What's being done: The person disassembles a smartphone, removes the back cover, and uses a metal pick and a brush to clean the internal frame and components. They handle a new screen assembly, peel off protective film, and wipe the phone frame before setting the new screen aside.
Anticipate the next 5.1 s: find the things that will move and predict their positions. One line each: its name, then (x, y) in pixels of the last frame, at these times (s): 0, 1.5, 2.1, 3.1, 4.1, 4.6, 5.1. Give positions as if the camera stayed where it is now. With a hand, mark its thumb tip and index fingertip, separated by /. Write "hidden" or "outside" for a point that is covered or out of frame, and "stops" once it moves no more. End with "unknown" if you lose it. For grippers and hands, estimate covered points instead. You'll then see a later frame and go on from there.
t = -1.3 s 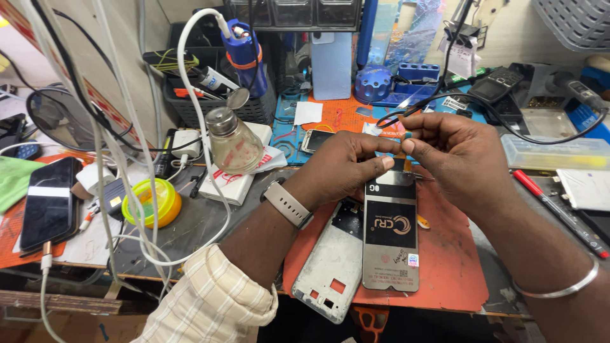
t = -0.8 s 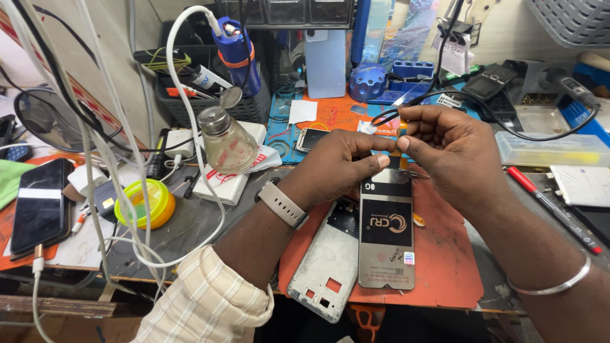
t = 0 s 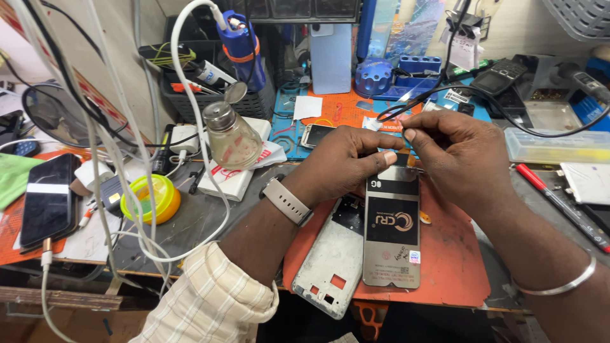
phone screen assembly with orange flex cable: (392, 225) (392, 228) (393, 232) stops
left hand: (392, 157)/(405, 146) (391, 163)/(406, 141) (395, 168)/(411, 143) (396, 170)/(412, 145) (399, 174)/(416, 160) (401, 176)/(420, 155) (401, 171)/(416, 146)
right hand: (410, 136)/(406, 124) (405, 143)/(406, 133) (407, 149)/(412, 140) (407, 148)/(406, 140) (409, 161)/(419, 153) (413, 158)/(413, 145) (415, 151)/(417, 145)

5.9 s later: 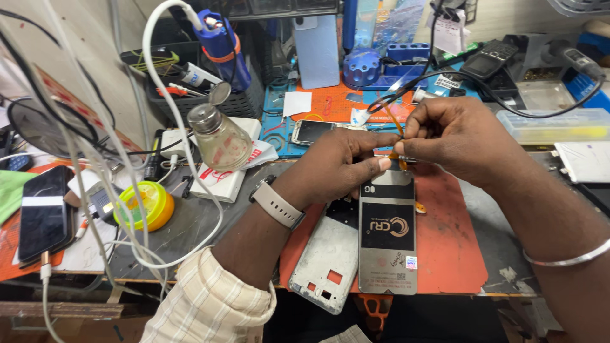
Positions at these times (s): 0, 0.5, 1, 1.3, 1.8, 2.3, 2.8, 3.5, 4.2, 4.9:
right hand: (401, 148)/(410, 146) (402, 151)/(403, 143) (401, 155)/(409, 151) (402, 149)/(404, 135) (405, 150)/(402, 142) (402, 147)/(407, 143) (401, 143)/(408, 142) (396, 140)/(403, 140) (393, 136)/(399, 131) (395, 137)/(402, 128)

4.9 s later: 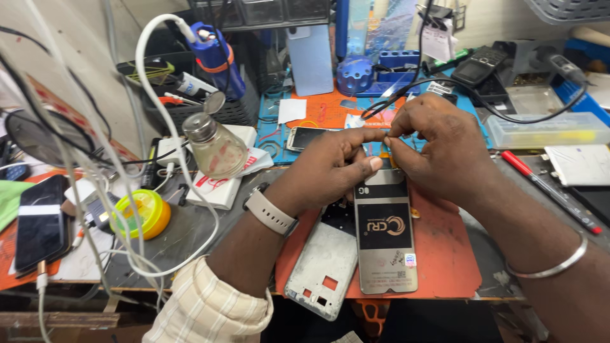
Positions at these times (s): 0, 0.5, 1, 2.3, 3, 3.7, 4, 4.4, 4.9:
phone screen assembly with orange flex cable: (385, 229) (385, 227) (384, 230) (385, 227) (386, 216) (383, 173) (376, 156) (374, 141) (388, 113)
left hand: (379, 165)/(388, 138) (379, 165)/(389, 135) (379, 166)/(389, 138) (378, 162)/(382, 136) (374, 152)/(378, 141) (344, 116)/(350, 114) (334, 106)/(339, 100) (350, 118)/(342, 79) (373, 126)/(365, 104)
right hand: (391, 141)/(397, 132) (386, 142)/(394, 132) (391, 140)/(400, 135) (392, 147)/(394, 139) (403, 133)/(406, 131) (399, 128)/(407, 130) (384, 155)/(374, 142) (421, 98)/(391, 123) (425, 113)/(386, 105)

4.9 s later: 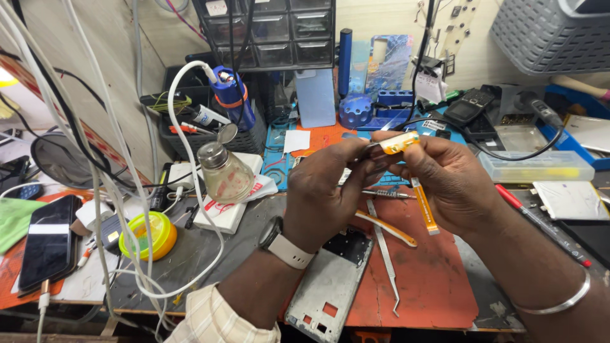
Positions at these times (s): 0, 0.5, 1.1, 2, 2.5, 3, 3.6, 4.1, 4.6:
phone screen assembly with orange flex cable: (386, 151) (381, 157) (384, 160) (368, 157) (323, 150) (358, 200) (355, 134) (325, 149) (322, 148)
left hand: (372, 161)/(366, 143) (377, 173)/(376, 160) (374, 177)/(381, 157) (386, 186)/(382, 161) (324, 138)/(339, 142) (370, 204)/(380, 186) (298, 117)/(321, 106) (308, 131)/(318, 127) (309, 137)/(309, 133)
right hand: (419, 152)/(384, 142) (416, 150)/(382, 146) (406, 157)/(376, 150) (384, 163)/(389, 181) (371, 178)/(375, 182) (404, 150)/(386, 146) (397, 165)/(388, 138) (395, 168)/(391, 151) (391, 193)/(379, 176)

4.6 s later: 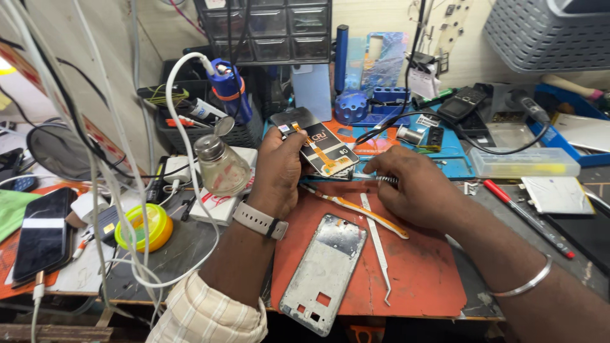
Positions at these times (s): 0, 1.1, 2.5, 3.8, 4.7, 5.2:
phone screen assembly with orange flex cable: (315, 142) (346, 105) (390, 51) (382, 64) stops
grey phone frame: (323, 273) (323, 273) (323, 273) (323, 273) (371, 231) (439, 199)
small metal screwdriver: (386, 178) (375, 202) (375, 202) hidden hidden hidden
small white keypad phone: (338, 174) (338, 174) (338, 174) (323, 132) (316, 125) (300, 134)
left hand: (302, 131)/(303, 127) (332, 109)/(329, 103) (371, 62)/(366, 61) (322, 147)/(315, 122) (315, 140)/(299, 115) (317, 154)/(318, 140)
right hand: (383, 187)/(372, 170) (372, 175)/(381, 153) (371, 196)/(376, 169) (366, 271)/(349, 218) (392, 265)/(368, 191) (412, 196)/(434, 159)

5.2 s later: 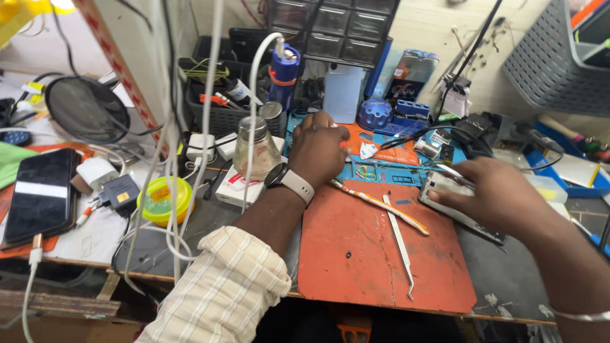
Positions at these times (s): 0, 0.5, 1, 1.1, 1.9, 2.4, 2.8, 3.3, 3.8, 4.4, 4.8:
grey phone frame: (460, 206) (491, 209) stops
small metal screwdriver: hidden (388, 165) (388, 168) (388, 164) (403, 152) (431, 127) (426, 128) (530, 104) (446, 173) (442, 150) (437, 164)
small white keypad phone: (328, 132) (312, 138) (296, 144) (295, 144) (297, 147) (303, 145) (308, 144) stops
small solder wire spool: (427, 148) (427, 148) (427, 148) (427, 148) (427, 148) (427, 148) (427, 148) (427, 148) (427, 148) (411, 158) (360, 114)
left hand: (344, 153)/(346, 140) (351, 143)/(351, 138) (353, 147)/(352, 144) (353, 147)/(352, 145) (362, 137)/(362, 131) (398, 129)/(390, 129) (304, 278)/(291, 275) (371, 250)/(372, 227) (364, 139)/(361, 135) (413, 151)/(399, 149) (370, 112)/(360, 116)
right hand: (432, 202)/(450, 172) (385, 177)/(396, 175) (385, 182)/(393, 180) (387, 175)/(395, 177) (396, 161)/(399, 163) (412, 137)/(413, 152) (426, 135)/(422, 152) (517, 108)/(501, 128) (445, 173)/(446, 172) (425, 178)/(426, 166) (424, 181)/(430, 174)

